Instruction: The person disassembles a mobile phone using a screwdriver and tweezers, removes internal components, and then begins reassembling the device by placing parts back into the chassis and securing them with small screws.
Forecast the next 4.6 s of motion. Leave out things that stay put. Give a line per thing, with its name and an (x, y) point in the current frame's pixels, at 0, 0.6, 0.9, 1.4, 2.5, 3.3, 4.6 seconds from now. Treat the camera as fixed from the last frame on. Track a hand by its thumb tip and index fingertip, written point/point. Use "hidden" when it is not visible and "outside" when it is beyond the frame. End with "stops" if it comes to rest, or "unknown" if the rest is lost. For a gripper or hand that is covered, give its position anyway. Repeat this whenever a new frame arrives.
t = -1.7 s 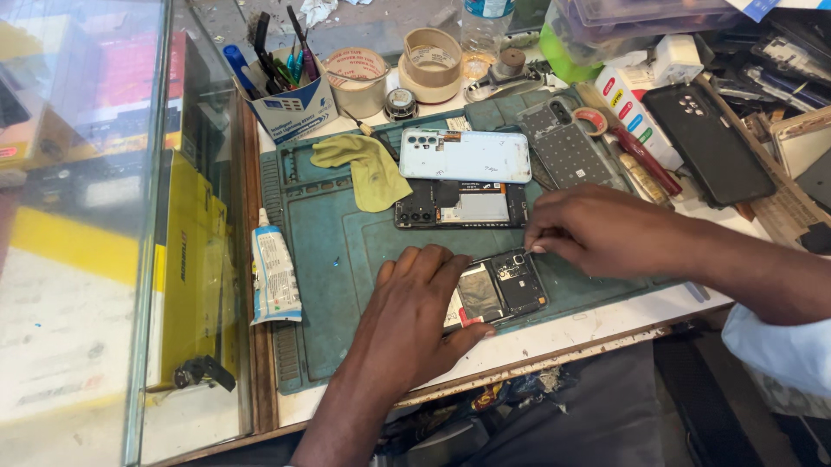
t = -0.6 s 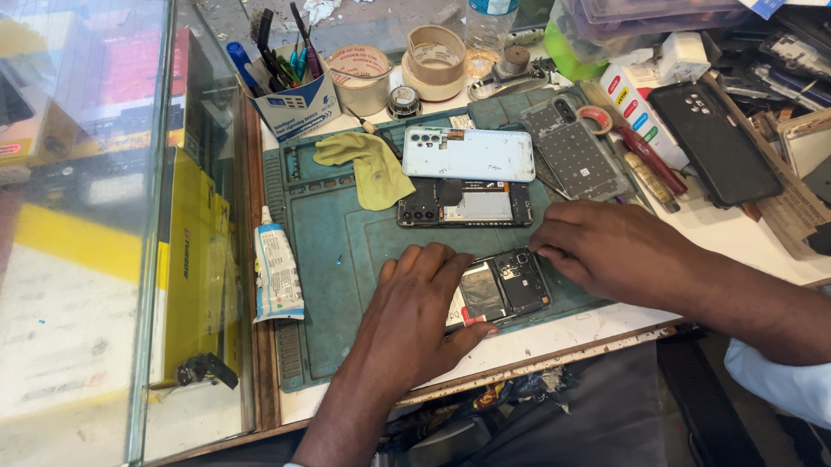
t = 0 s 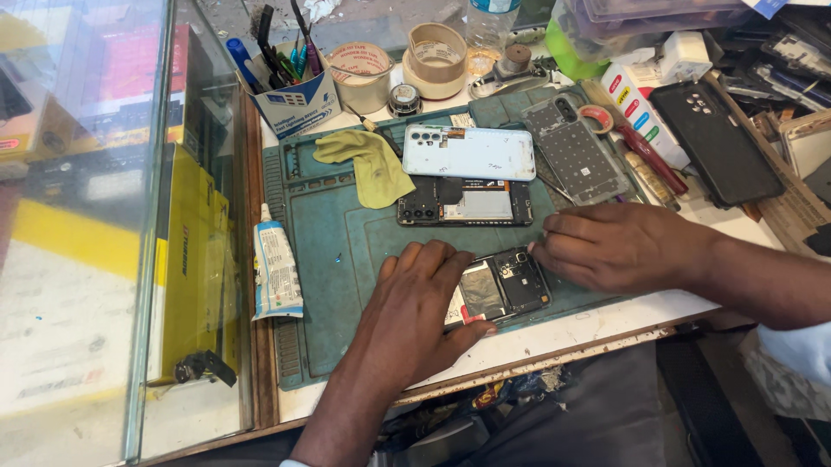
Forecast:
opened smartphone with black screen and blue frame: (479, 292) (480, 292) (480, 290) (479, 291) (480, 291) (484, 292) (510, 285)
left hand: (487, 334)/(468, 260) (489, 335)/(467, 260) (491, 336)/(469, 258) (487, 336)/(465, 258) (490, 337)/(468, 260) (491, 338)/(471, 265) (538, 328)/(519, 264)
right hand: (572, 256)/(536, 241) (547, 249)/(534, 247) (544, 253)/(535, 243) (547, 267)/(548, 254) (550, 267)/(549, 255) (569, 277)/(542, 255) (575, 267)/(565, 262)

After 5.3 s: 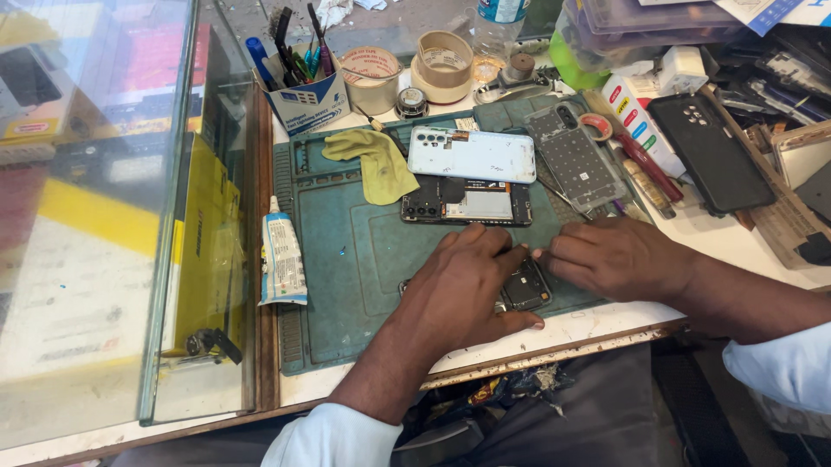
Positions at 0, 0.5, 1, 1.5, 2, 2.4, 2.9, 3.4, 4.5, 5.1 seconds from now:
metal tweezers: (664, 244) (664, 244) (664, 244) (664, 244) (664, 244) (664, 244) (664, 244) (677, 261) (570, 279) (570, 278)
right hand: (568, 265)/(539, 250) (567, 275)/(551, 265) (560, 265)/(544, 252) (556, 270)/(545, 255) (559, 257)/(550, 243) (546, 260)/(545, 248) (659, 203)/(662, 193) (668, 234)/(670, 224) (563, 290)/(554, 273) (554, 288)/(551, 266)

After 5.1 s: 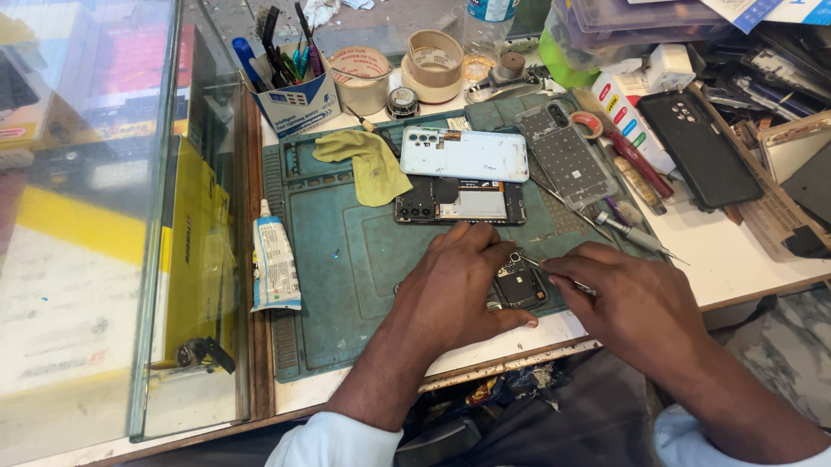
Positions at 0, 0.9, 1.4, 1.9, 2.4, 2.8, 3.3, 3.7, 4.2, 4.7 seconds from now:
opened smartphone with black screen and blue frame: (503, 285) (504, 286) (502, 284) (501, 283) (483, 288) (483, 245) (471, 262) (465, 260) (453, 261) (454, 229)
metal tweezers: (567, 278) (565, 275) (563, 274) (569, 273) (596, 278) (612, 277) (609, 282) (606, 281) (606, 280) (595, 276)
left hand: (527, 328)/(510, 247) (526, 328)/(510, 246) (526, 325)/(509, 247) (524, 330)/(501, 245) (496, 300)/(477, 254) (507, 261)/(524, 231) (494, 291)/(518, 250) (485, 290)/(517, 253) (473, 292)/(502, 258) (460, 239)/(475, 206)
right hand: (549, 286)/(545, 264) (549, 281)/(546, 264) (553, 281)/(545, 266) (557, 276)/(553, 258) (582, 280)/(580, 256) (598, 277)/(602, 254) (592, 282)/(595, 257) (587, 282)/(590, 259) (588, 281)/(591, 256) (582, 281)/(574, 251)

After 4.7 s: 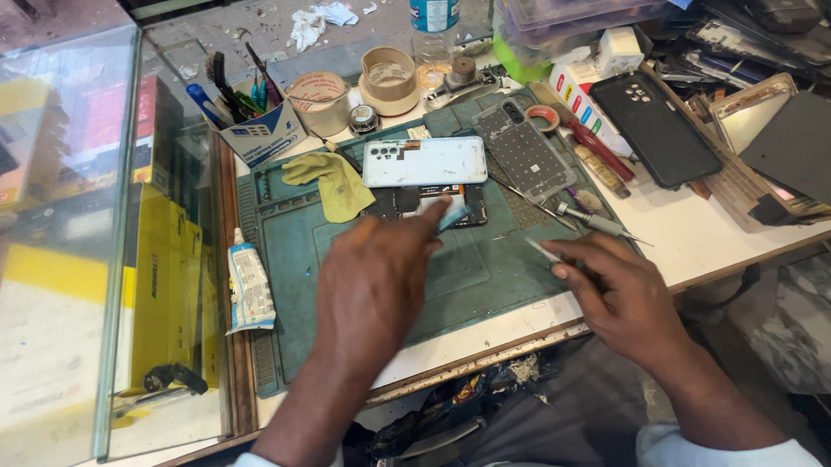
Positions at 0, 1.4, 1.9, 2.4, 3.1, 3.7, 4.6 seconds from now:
opened smartphone with black screen and blue frame: (422, 236) (417, 261) (420, 267) (412, 288) (430, 303) (439, 313) (439, 302)
metal tweezers: (567, 266) (572, 241) (596, 229) (626, 179) (579, 181) stops
left hand: (429, 245)/(439, 211) (425, 251)/(422, 217) (427, 244)/(430, 217) (404, 239)/(424, 226) (440, 250)/(460, 259) (462, 256)/(477, 289) (443, 340)/(469, 263)
right hand: (558, 272)/(548, 244) (564, 252)/(572, 235) (575, 247)/(590, 233) (625, 198)/(627, 167) (535, 273)/(530, 216) (501, 288)/(482, 264) (614, 326)/(630, 313)

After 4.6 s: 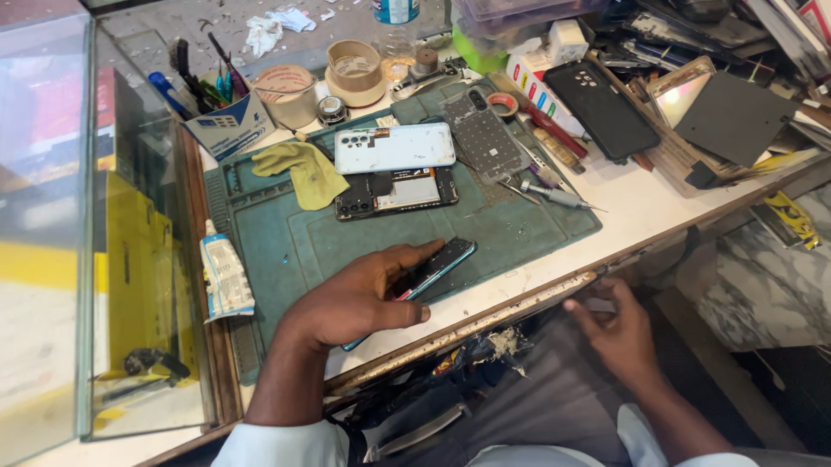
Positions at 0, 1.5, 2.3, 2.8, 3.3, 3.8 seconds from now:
opened smartphone with black screen and blue frame: (415, 288) (410, 273) (410, 273) (418, 271) (426, 269) (414, 257)
thin black braided cord: hidden (430, 250) (453, 342) (567, 298) (524, 278) (529, 280)
left hand: (422, 320)/(443, 247) (440, 275)/(489, 287) (471, 350)/(493, 372) (441, 301)/(411, 220) (452, 322)/(427, 235) (444, 282)/(413, 230)
right hand: (579, 302)/(593, 289) (476, 400)/(466, 366) (623, 329)/(614, 316) (565, 289)/(538, 271) (508, 252)/(504, 235) (513, 255)/(517, 241)

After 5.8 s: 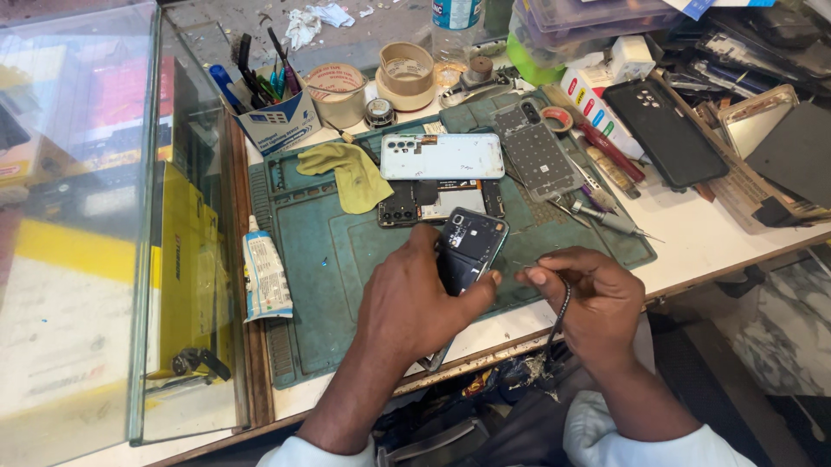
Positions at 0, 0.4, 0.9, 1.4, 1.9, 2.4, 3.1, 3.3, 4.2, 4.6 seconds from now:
opened smartphone with black screen and blue frame: (452, 283) (452, 278) (462, 279) (461, 272) (453, 286) (455, 263) (437, 228) (435, 230) (419, 231) (399, 230)
left hand: (492, 283)/(437, 256) (490, 292)/(433, 231) (495, 301)/(443, 231) (488, 294)/(440, 226) (488, 303)/(442, 250) (337, 201)/(445, 255) (437, 245)/(437, 228) (434, 244)/(435, 227) (417, 241)/(421, 229) (397, 233)/(399, 221)
right hand: (537, 277)/(540, 264) (555, 272)/(553, 252) (556, 308)/(544, 284) (522, 266)/(519, 265) (520, 275)/(518, 238) (511, 270)/(511, 253) (510, 257)/(502, 257) (511, 255)/(504, 256) (568, 208)/(567, 196) (544, 204)/(545, 198)

